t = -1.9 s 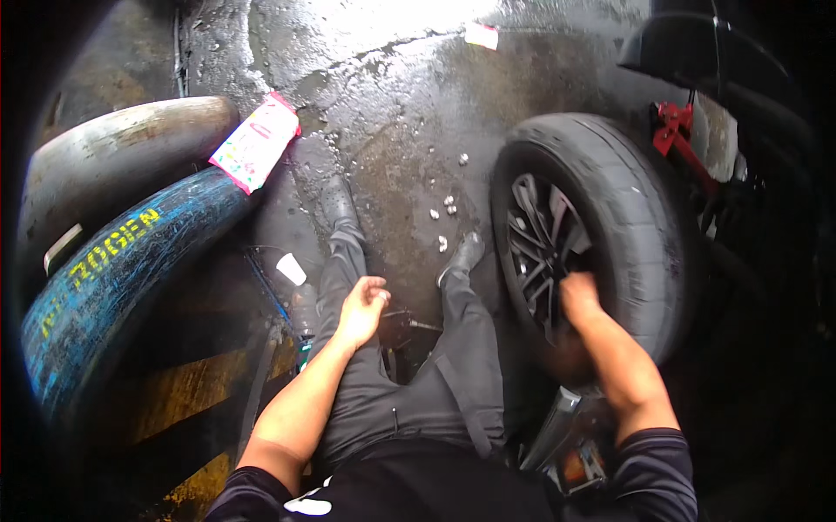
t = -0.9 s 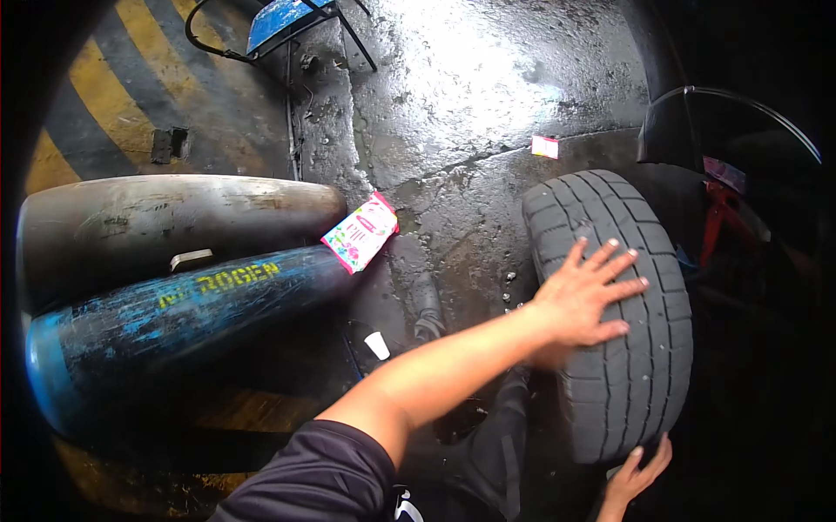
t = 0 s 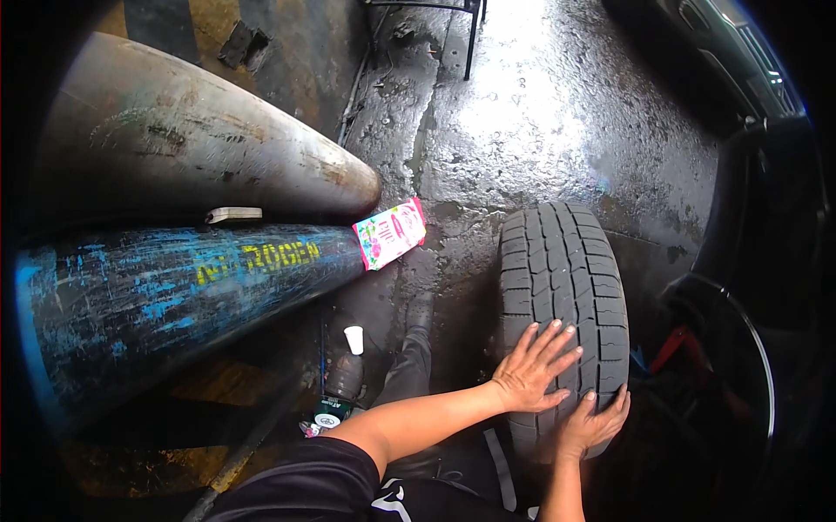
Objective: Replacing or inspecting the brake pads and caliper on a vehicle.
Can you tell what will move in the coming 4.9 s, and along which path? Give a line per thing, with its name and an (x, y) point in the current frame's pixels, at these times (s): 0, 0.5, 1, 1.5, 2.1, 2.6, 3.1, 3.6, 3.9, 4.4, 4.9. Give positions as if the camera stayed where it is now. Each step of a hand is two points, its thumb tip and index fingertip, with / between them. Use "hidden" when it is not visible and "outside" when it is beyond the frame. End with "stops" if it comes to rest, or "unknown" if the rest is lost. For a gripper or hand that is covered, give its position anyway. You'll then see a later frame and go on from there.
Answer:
car wheel with black tire and alloy rim: (562, 320) (541, 268) (535, 207) (527, 128) (519, 65) (496, 47) (487, 52) (486, 40) (475, 27) stops
left hand: (564, 390)/(580, 344) (555, 357)/(565, 304) (498, 126)/(477, 105) (548, 94)/(536, 52) (417, 30)/(407, 19) outside outside outside outside outside outside
right hand: (592, 388)/(626, 382) (609, 296)/(629, 274) (607, 312)/(635, 312) (554, 146)/(575, 113) (543, 89)/(564, 62) (500, 7)/outside outside outside (475, 12)/outside (477, 6)/outside outside

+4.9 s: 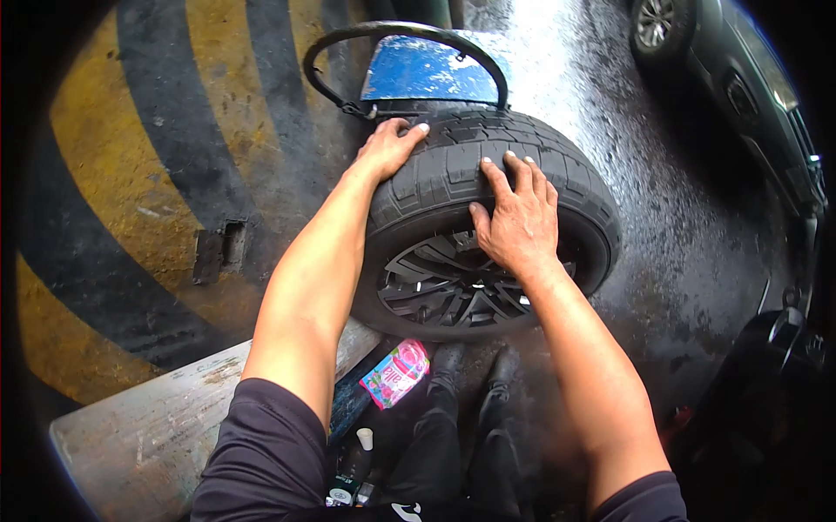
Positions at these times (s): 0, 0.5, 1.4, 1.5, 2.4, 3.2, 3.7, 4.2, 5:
car wheel with black tire and alloy rim: (483, 224) (500, 262) (492, 346) (479, 344) (418, 322) (402, 315) (426, 328) (422, 321) (436, 347)
left hand: (425, 124)/(402, 118) (444, 182)/(419, 166) (368, 404)/(376, 389) (363, 410)/(371, 395) (365, 408)/(340, 394) (425, 419)/(382, 400) (425, 403)/(395, 381) (409, 385)/(388, 355) (455, 427)/(455, 409)
right hand: (481, 202)/(490, 156) (579, 311)/(611, 280) (507, 429)/(523, 397) (489, 429)/(499, 402) (375, 333)/(364, 296) (553, 438)/(565, 416) (515, 500)/(527, 491) outside outside

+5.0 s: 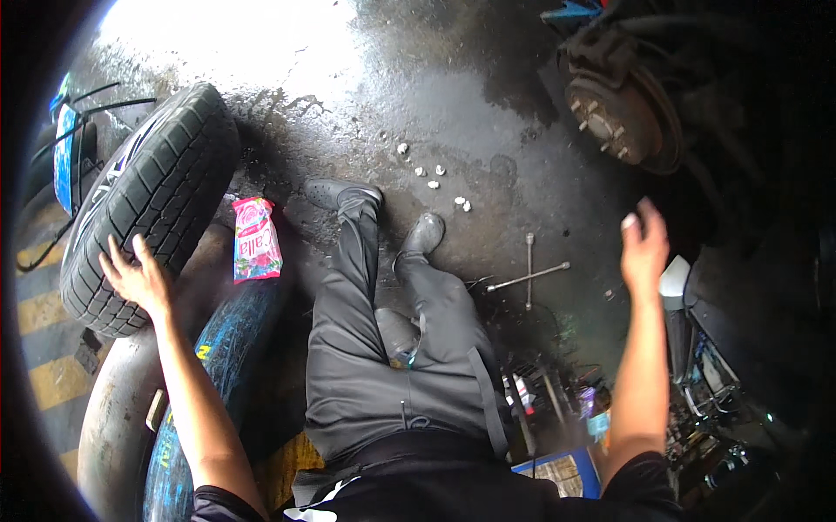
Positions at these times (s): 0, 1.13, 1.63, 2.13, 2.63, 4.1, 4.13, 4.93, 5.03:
left hand: (136, 231)/(107, 231) (408, 237)/(407, 227) (424, 221)/(425, 211) (506, 252)/(502, 232) (506, 188)/(497, 179) (517, 172)/(512, 175) (518, 173)/(514, 175) (530, 169)/(533, 167) (531, 168)/(535, 163)
right hand: (631, 214)/(645, 198) (689, 157)/(695, 142) unknown

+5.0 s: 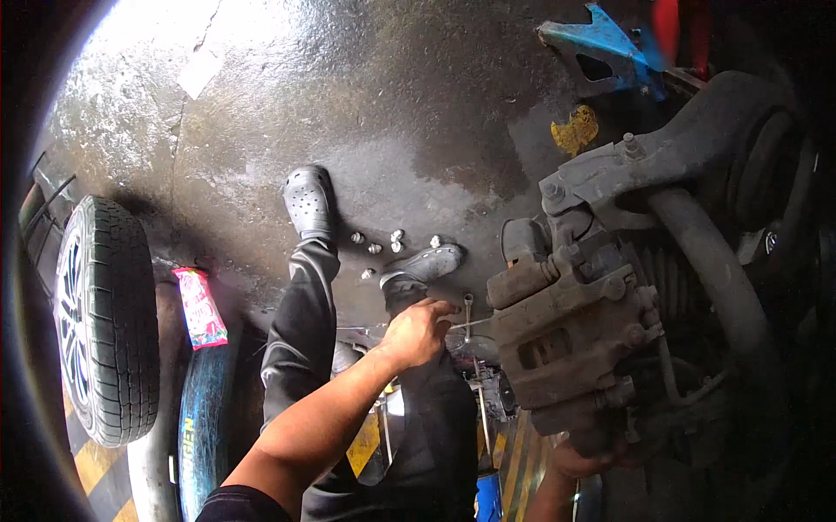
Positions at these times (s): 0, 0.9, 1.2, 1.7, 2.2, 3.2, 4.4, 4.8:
left hand: (441, 323)/(452, 307) (451, 322)/(457, 308) (453, 321)/(459, 309) (451, 320)/(457, 311) (445, 322)/(448, 315) (491, 278)/(495, 275) (445, 283)/(437, 291) (408, 362)/(414, 354)
right hand: (578, 419)/(612, 437) (579, 409)/(603, 453) (585, 421)/(611, 435) (572, 422)/(611, 425) (571, 423)/(610, 425) (578, 408)/(609, 446) (589, 432)/(607, 405) (588, 414)/(616, 424)

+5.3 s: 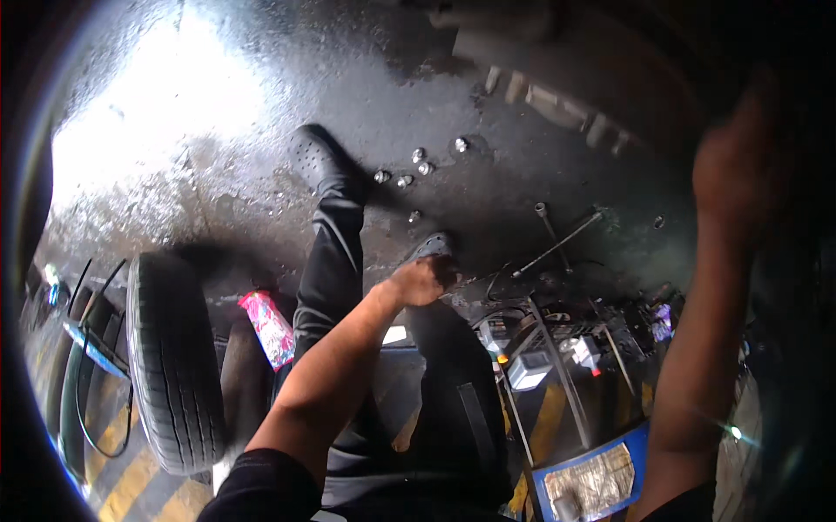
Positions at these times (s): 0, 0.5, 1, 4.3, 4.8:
left hand: (453, 285)/(460, 276) (404, 351)/(401, 331) (356, 386)/(351, 365) unknown

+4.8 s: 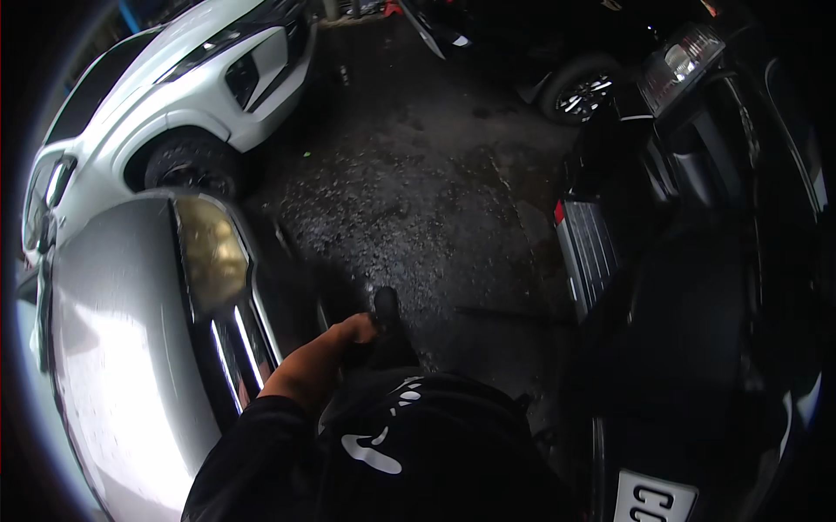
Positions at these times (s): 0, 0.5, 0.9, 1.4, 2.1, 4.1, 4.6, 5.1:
slim metal wrench: hidden hidden hidden hidden hidden (564, 154) (474, 126) (407, 123)
left hand: (378, 332)/(379, 328) (362, 189)/(360, 192) (351, 182)/(350, 182) (446, 80)/(440, 82) (552, 85)/(546, 87) unknown

